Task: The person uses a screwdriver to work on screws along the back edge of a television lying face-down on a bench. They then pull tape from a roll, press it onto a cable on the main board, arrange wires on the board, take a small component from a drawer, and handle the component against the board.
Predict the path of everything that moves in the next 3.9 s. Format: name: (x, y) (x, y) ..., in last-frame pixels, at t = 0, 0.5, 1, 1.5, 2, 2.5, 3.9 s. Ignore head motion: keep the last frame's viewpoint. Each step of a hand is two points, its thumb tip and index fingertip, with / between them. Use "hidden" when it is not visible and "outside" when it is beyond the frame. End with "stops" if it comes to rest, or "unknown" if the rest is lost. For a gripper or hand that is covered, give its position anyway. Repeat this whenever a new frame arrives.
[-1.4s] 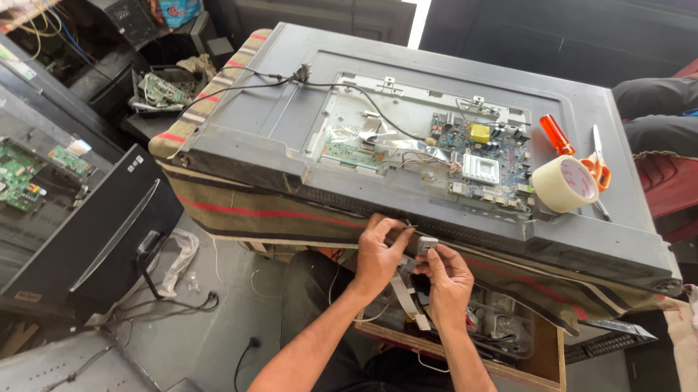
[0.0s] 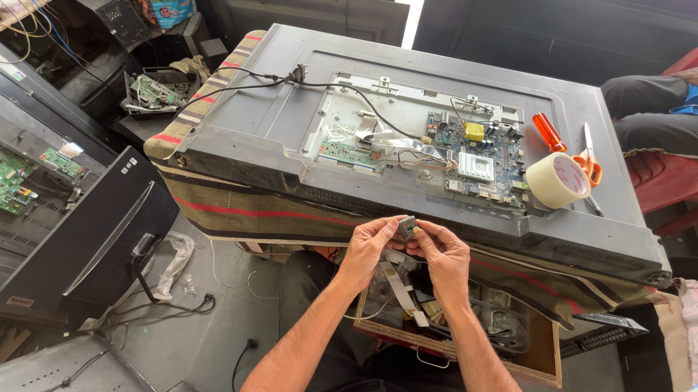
small grey component with green circuit board: (406, 228) (406, 228) (405, 228) (400, 231) (397, 229) stops
left hand: (394, 220)/(409, 220) (398, 224)/(408, 220) (397, 224)/(406, 221) (394, 233)/(397, 228) (387, 237)/(390, 223) stops
right hand: (417, 232)/(416, 222) (418, 232)/(414, 222) (416, 232)/(412, 224) (408, 236)/(407, 231) (398, 244)/(403, 236) (394, 251)/(395, 239) (397, 239)/(401, 233)

